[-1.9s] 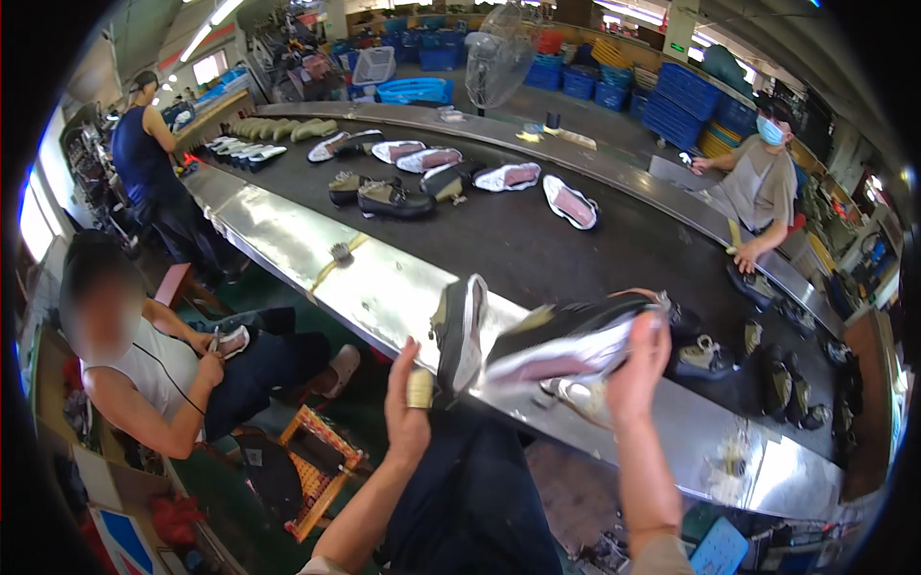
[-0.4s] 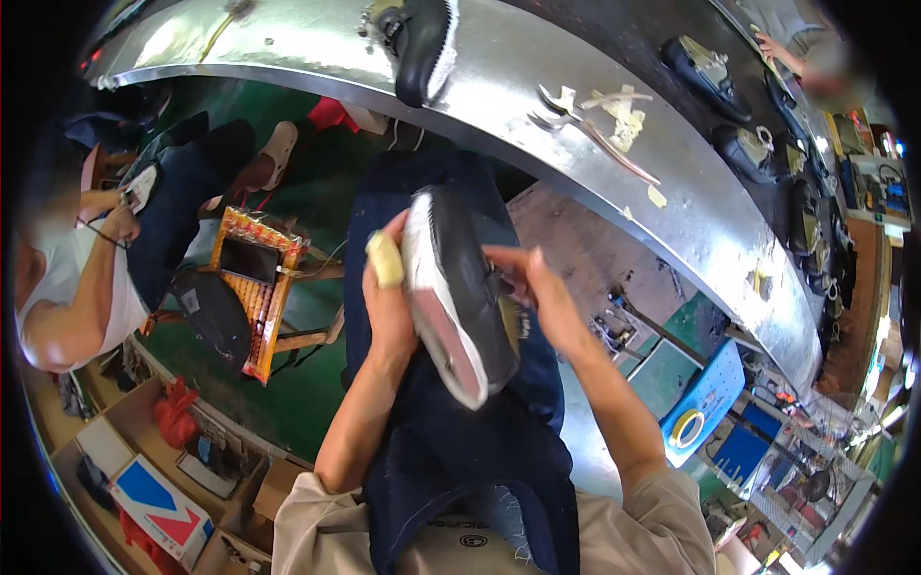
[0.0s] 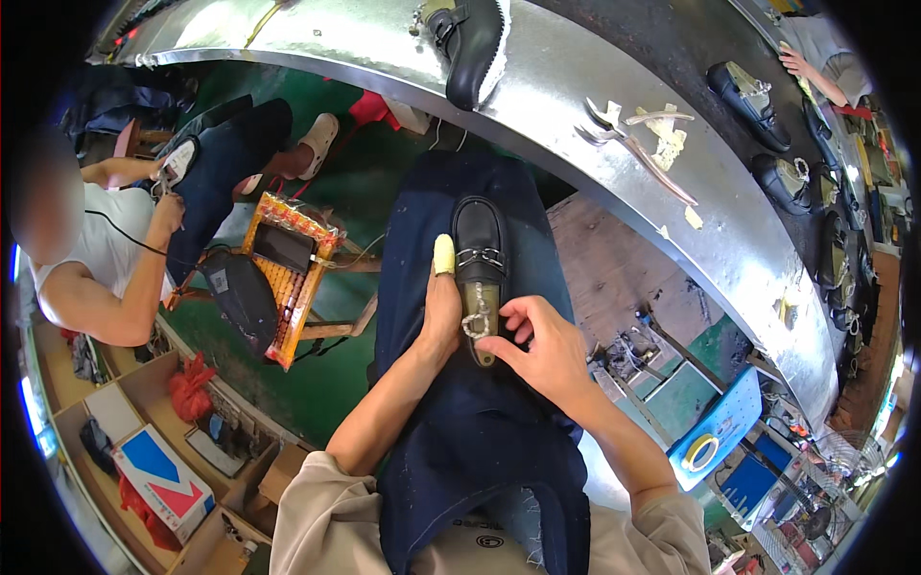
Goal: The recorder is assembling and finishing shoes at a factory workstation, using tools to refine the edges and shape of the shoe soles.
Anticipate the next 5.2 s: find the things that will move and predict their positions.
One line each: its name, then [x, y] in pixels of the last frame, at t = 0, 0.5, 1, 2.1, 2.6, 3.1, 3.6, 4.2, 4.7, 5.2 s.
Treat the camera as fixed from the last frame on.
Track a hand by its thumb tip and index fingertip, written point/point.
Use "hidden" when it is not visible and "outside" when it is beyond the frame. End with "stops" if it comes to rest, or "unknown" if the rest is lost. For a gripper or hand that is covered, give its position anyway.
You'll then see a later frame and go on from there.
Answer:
black and olive shoe with white edging: [479, 273] [502, 283] [504, 264] [490, 295] [498, 298] [497, 292] [488, 279] [456, 278] [491, 278] [474, 288]
metal lasting pliers: [633, 147] [633, 147] [630, 133] [533, 291] [525, 244] [511, 332] [500, 348] [482, 347] [505, 321] [496, 302]
left hand: [446, 260]/[472, 255] [479, 257]/[484, 246] [445, 224]/[491, 226] [482, 262]/[485, 221] [484, 252]/[490, 213] [474, 251]/[486, 206] [462, 294]/[487, 293] [439, 310]/[441, 294] [489, 337]/[454, 296] [459, 287]/[441, 244]
right hand: [489, 336]/[505, 309] [484, 386]/[483, 382] [647, 163]/[654, 122] [523, 308]/[534, 304] [526, 278]/[536, 278] [547, 350]/[543, 335] [485, 353]/[501, 352] [484, 361]/[504, 362] [515, 335]/[535, 323] [505, 315]/[523, 311]

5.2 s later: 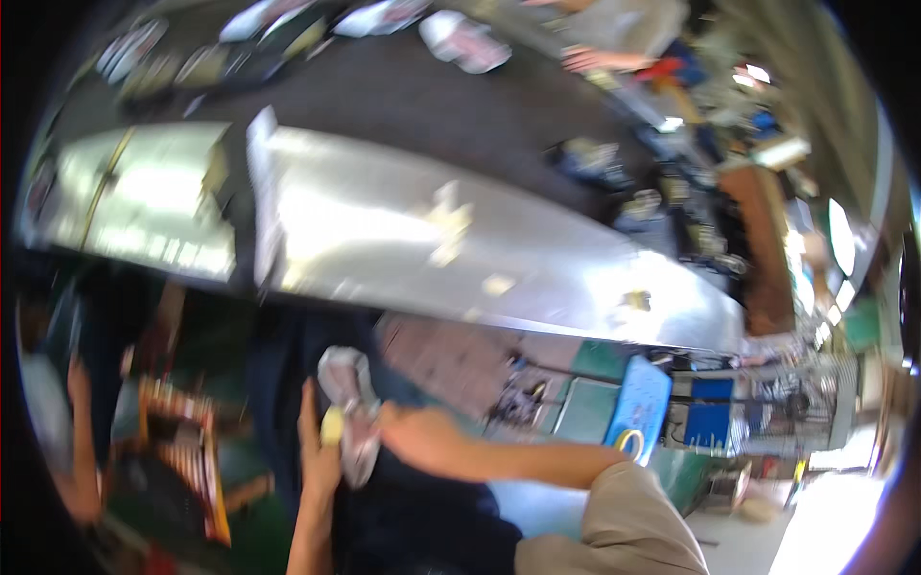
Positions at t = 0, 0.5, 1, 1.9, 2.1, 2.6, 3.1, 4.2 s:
black and olive shoe with white edging: [351, 414] [361, 425] [335, 433] [335, 434] [352, 421] [351, 418] [348, 411] [343, 415]
metal lasting pliers: [374, 420] [349, 386] [369, 346] [407, 383] [398, 416] [385, 422] [384, 426] [390, 434]
left hand: [337, 419]/[308, 383] [344, 404]/[309, 358] [330, 425]/[311, 378] [307, 370]/[317, 358] [320, 386]/[349, 376] [329, 407]/[335, 379] [345, 419]/[327, 384] [331, 410]/[322, 375]
right hand: [387, 428]/[402, 418] [352, 398]/[363, 381] [368, 368]/[379, 365] [394, 419]/[401, 407] [405, 435]/[416, 433] [397, 435]/[407, 425] [381, 444]/[399, 432] [377, 418]/[387, 429]

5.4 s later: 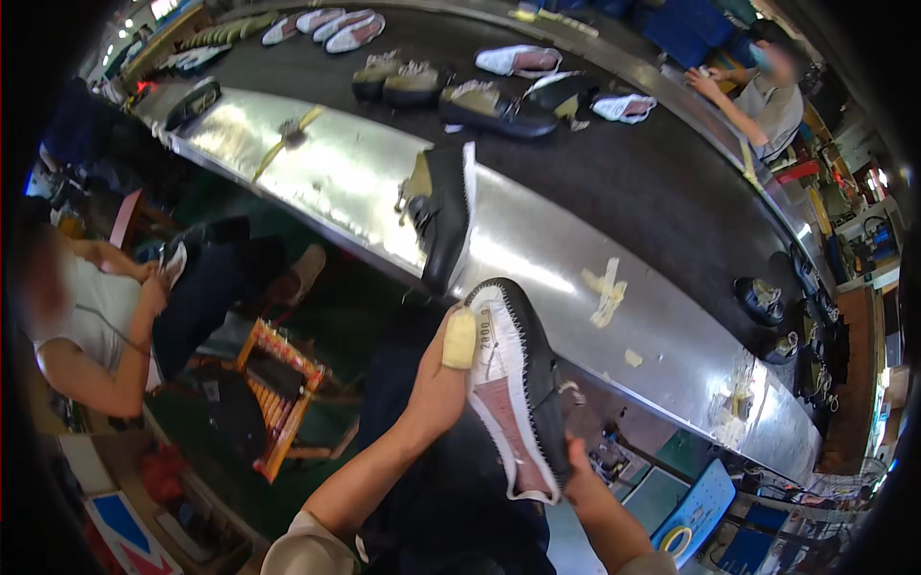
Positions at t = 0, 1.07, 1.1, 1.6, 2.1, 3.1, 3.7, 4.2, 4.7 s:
black and olive shoe with white edging: [515, 391] [720, 254] stops
black and olive shoe with white edging: [443, 216] [426, 438] [422, 437] [458, 427] [454, 428] [441, 431] [447, 423] [463, 419] [454, 416]
metal lasting pliers: [570, 417] [518, 390] [518, 394] [506, 373] [505, 362] [476, 423] [473, 390] [472, 448] [452, 461]
left hand: [460, 328]/[460, 297] [460, 440]/[450, 392] [457, 428]/[452, 385] [461, 387]/[461, 354] [451, 395]/[446, 360] [441, 398]/[454, 366] [443, 396]/[436, 363] [433, 423]/[438, 395] [429, 422]/[450, 422]
right hand: [574, 436]/[523, 422] [503, 405]/[502, 396] [503, 407]/[502, 400] [475, 397]/[495, 370] [488, 390]/[490, 376] [472, 443]/[480, 439] [468, 409]/[480, 402] [489, 459]/[492, 452] [450, 475]/[465, 466]

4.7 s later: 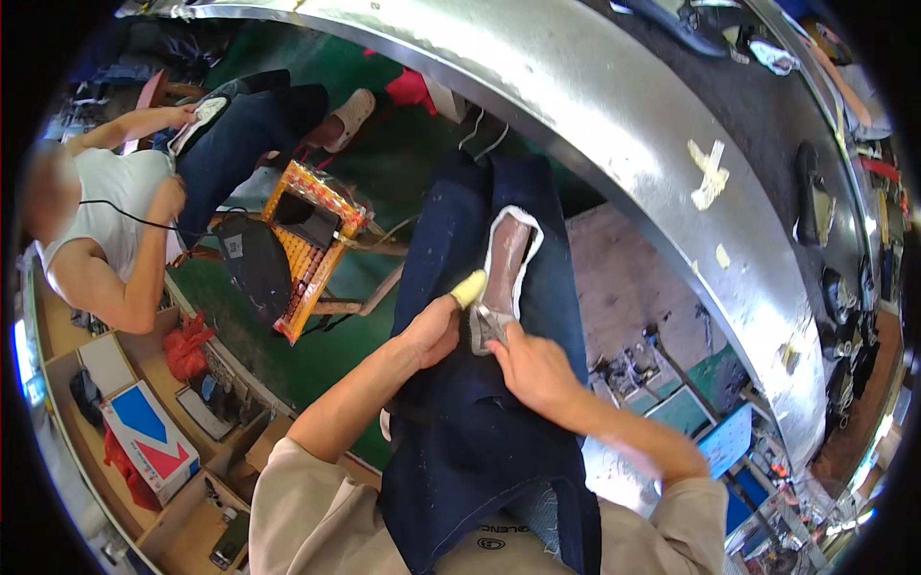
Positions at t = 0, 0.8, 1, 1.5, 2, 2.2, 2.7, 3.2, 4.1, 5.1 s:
black and olive shoe with white edging: [504, 280] [510, 272] [508, 286] [510, 282] [506, 287] [505, 286] [471, 317] [449, 303] [510, 293] [500, 284]
metal lasting pliers: [497, 331] [536, 323] [516, 313] [551, 286] [542, 269] [529, 242] [541, 237] [523, 271] [527, 313] [519, 289]
left hand: [475, 284]/[496, 287] [492, 314]/[473, 264] [492, 326]/[471, 271] [484, 289]/[485, 250] [500, 277]/[493, 224] [509, 283]/[495, 219] [473, 316]/[494, 267] [381, 281]/[379, 257] [475, 277]/[480, 254] [493, 298]/[470, 236]
right hand: [492, 347]/[508, 339] [525, 343]/[542, 342] [515, 327]/[532, 315] [542, 306]/[559, 303] [538, 287]/[552, 282] [528, 260]/[544, 253] [514, 282]/[537, 254] [500, 298]/[520, 282] [526, 329]/[537, 319] [514, 291]/[527, 304]

